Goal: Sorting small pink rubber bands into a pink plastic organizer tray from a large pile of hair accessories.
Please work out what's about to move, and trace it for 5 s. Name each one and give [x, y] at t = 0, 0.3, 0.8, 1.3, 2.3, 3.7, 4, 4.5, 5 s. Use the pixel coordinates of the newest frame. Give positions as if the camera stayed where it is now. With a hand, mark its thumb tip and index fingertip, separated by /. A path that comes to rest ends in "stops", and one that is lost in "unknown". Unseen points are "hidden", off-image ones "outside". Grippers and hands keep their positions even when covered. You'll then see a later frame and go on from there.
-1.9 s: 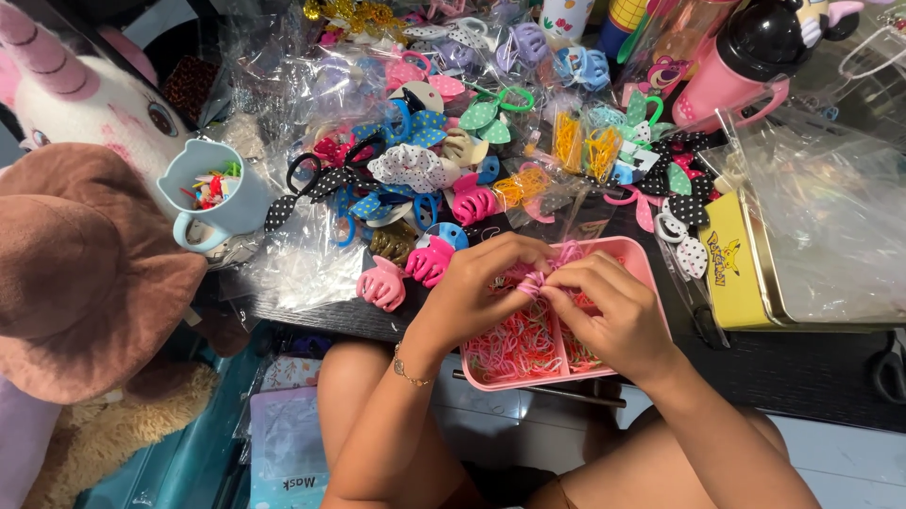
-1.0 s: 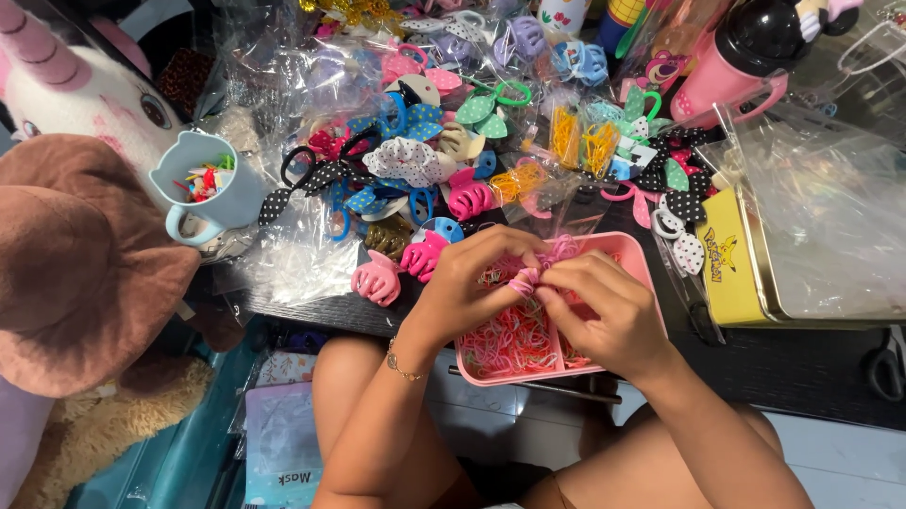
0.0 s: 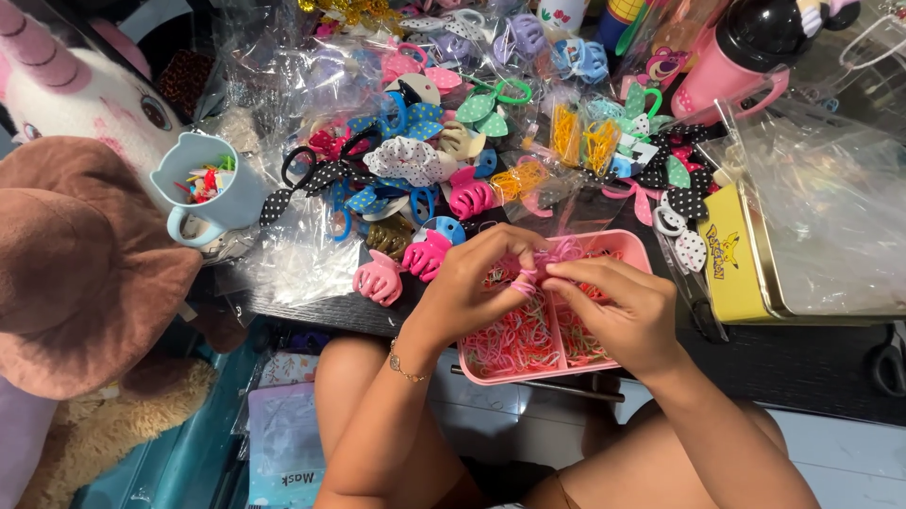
small clear bag of pink rubber bands: [558, 247] [560, 248] [555, 250] [557, 244] [551, 249] [547, 266] [549, 271] [536, 258] [496, 244]
bunch of pink rubber bands: [525, 281] [531, 278] [523, 275] [532, 277] [538, 274] [619, 280] [587, 275] hidden hidden
left hand: [537, 273]/[532, 269] [543, 271]/[542, 265] [535, 269]/[529, 262] [543, 271]/[538, 264] [541, 274]/[540, 271] [535, 272]/[514, 198] [534, 276]/[526, 203] [540, 272]/[533, 207] [524, 252]/[510, 223]
right hand: [549, 277]/[548, 273] [549, 276]/[549, 266] [581, 255]/[603, 261] [542, 285]/[549, 256] [544, 275]/[538, 278] [641, 279]/[654, 282] [586, 285]/[595, 286] [549, 286]/[560, 260] [552, 282]/[554, 280]

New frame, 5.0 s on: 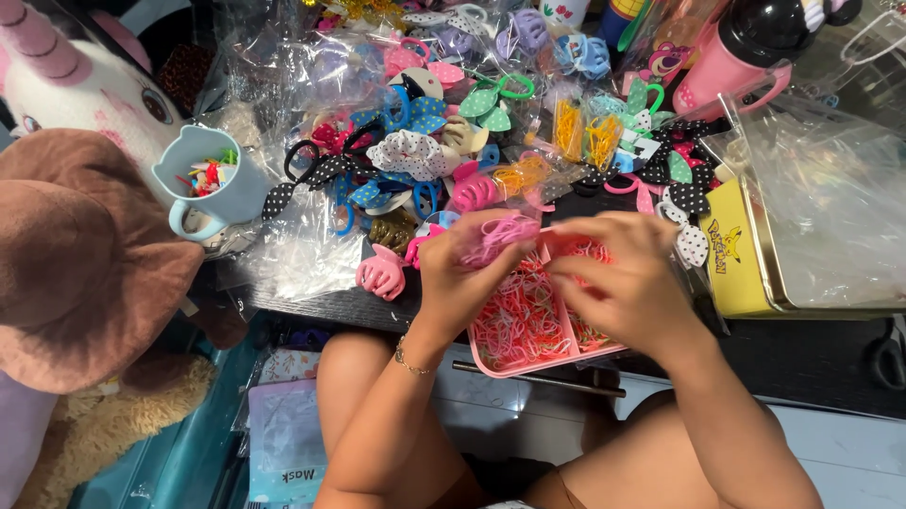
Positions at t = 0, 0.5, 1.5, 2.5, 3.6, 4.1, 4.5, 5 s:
small clear bag of pink rubber bands: [500, 236] [502, 235] [514, 246] [520, 245] [521, 247] stops
left hand: [528, 244]/[514, 215] [536, 250]/[515, 206] [542, 256]/[535, 222] [544, 260]/[542, 224] stops
right hand: [556, 274]/[558, 273] [553, 273]/[556, 270] [584, 256]/[572, 252] [590, 254]/[579, 253] [596, 240]/[584, 232] [584, 261]/[573, 256] [560, 275]/[558, 260] [573, 258]/[563, 256]

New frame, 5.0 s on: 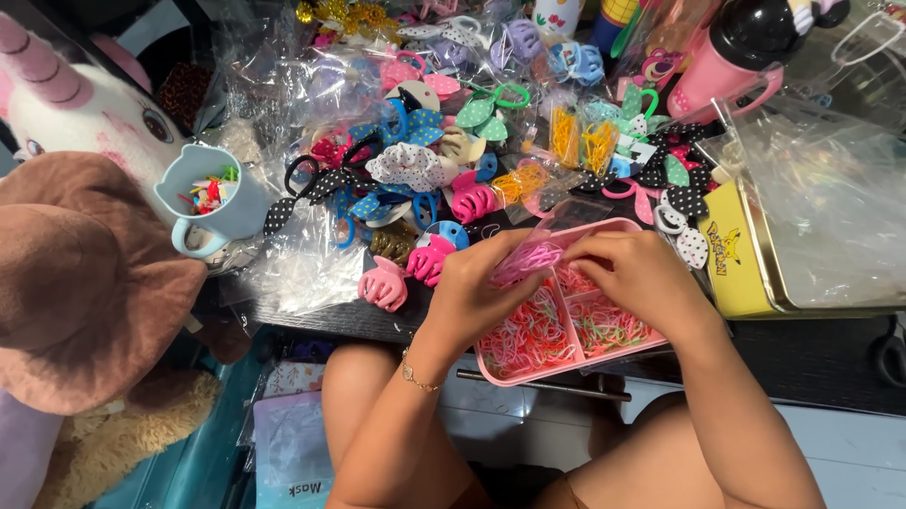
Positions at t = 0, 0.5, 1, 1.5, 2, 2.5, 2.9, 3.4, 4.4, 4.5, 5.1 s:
small clear bag of pink rubber bands: [528, 259] [527, 258] [540, 267] [523, 255] [527, 257] [526, 259] [533, 261] [484, 237] stops
left hand: [548, 272]/[546, 236] [549, 273]/[544, 231] [537, 284]/[553, 242] [546, 269]/[541, 229] [548, 269]/[545, 235] [547, 274]/[543, 232] [541, 275]/[545, 241] [510, 238]/[497, 219] [510, 242]/[484, 210] stops
right hand: [577, 264]/[566, 262] [602, 241]/[600, 230] [597, 270]/[575, 258] [591, 327]/[579, 317] [584, 321]/[580, 318] [595, 308]/[601, 308] [610, 276]/[606, 271] [556, 280]/[561, 271] [507, 345]/[502, 336] [502, 328]/[503, 323] [517, 342]/[517, 332]

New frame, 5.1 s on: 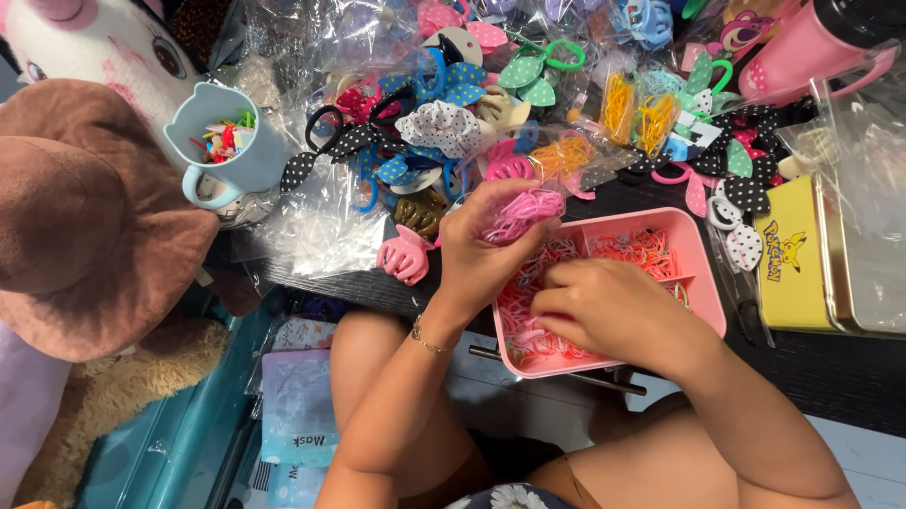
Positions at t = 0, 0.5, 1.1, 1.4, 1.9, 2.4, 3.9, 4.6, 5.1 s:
small clear bag of pink rubber bands: [522, 212] [523, 212] [524, 215] [525, 215] [531, 217] [557, 236] [535, 220] [555, 241] [550, 242]
pink rubber band: hidden hidden [528, 324] [538, 300] [591, 246] [597, 222] hidden hidden hidden
left hand: [556, 220]/[534, 184] [556, 221]/[535, 182] [559, 224]/[537, 185] [557, 224]/[536, 185] [566, 234]/[547, 190] [549, 248]/[569, 215] [566, 236]/[554, 199] [533, 253]/[570, 219] [546, 256]/[570, 218]
right hand: [545, 324]/[546, 313] [527, 350]/[524, 338] [547, 319]/[537, 312] [557, 301]/[560, 298] [606, 250]/[613, 246] [606, 233]/[617, 234] [599, 301]/[572, 289] [625, 253]/[597, 230] [550, 294]/[577, 234]

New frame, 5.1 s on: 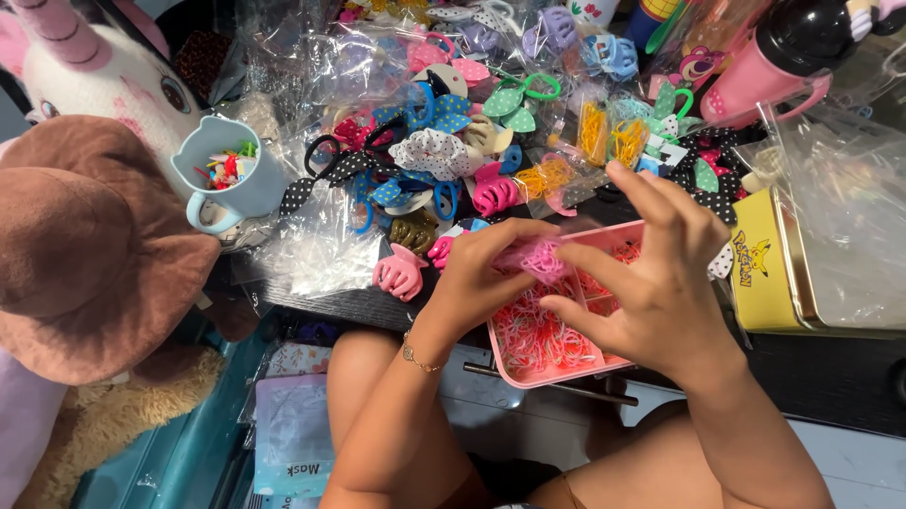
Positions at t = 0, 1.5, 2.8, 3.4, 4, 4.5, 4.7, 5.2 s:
small clear bag of pink rubber bands: [535, 257] [498, 219] [504, 224] [505, 225] [502, 225] [502, 226] [503, 223] [512, 226]
pink rubber band: hidden hidden hidden hidden hidden [550, 279] [558, 282] [589, 256]
left hand: [532, 271]/[553, 234] [530, 232]/[519, 201] [536, 235]/[524, 205] [536, 237]/[524, 207] [533, 235]/[522, 205] [535, 236]/[522, 204] [533, 239]/[519, 201] [540, 244]/[529, 201]
right hand: [535, 303]/[559, 248] [558, 286]/[556, 279] [545, 295]/[544, 294] [571, 282]/[570, 279] [548, 287]/[542, 285] [561, 286]/[555, 281] [574, 288]/[569, 281] [604, 255]/[599, 245]

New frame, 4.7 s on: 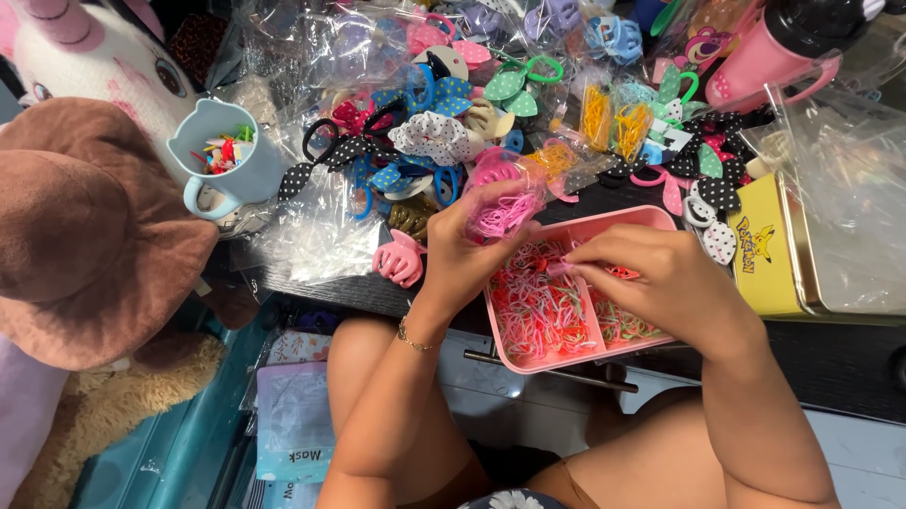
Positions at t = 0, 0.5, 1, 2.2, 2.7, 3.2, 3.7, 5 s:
small clear bag of pink rubber bands: [503, 208] [512, 211] [515, 219] [566, 246] [567, 250] [559, 251] [567, 243] [607, 115]
pink rubber band: [558, 267] [589, 238] hidden hidden hidden hidden hidden hidden
left hand: [533, 224]/[519, 185] [540, 229]/[529, 185] [539, 235]/[530, 191] [563, 255]/[561, 216] [547, 228]/[552, 214] [547, 225]/[552, 213] [527, 215]/[542, 189] [509, 242]/[548, 208]
right hand: [574, 273]/[569, 266] [604, 237]/[600, 226] [562, 194]/[540, 186] [582, 260]/[577, 232] [602, 229]/[593, 211] [588, 267]/[586, 197] [615, 232]/[605, 243] [621, 164]/[626, 100]

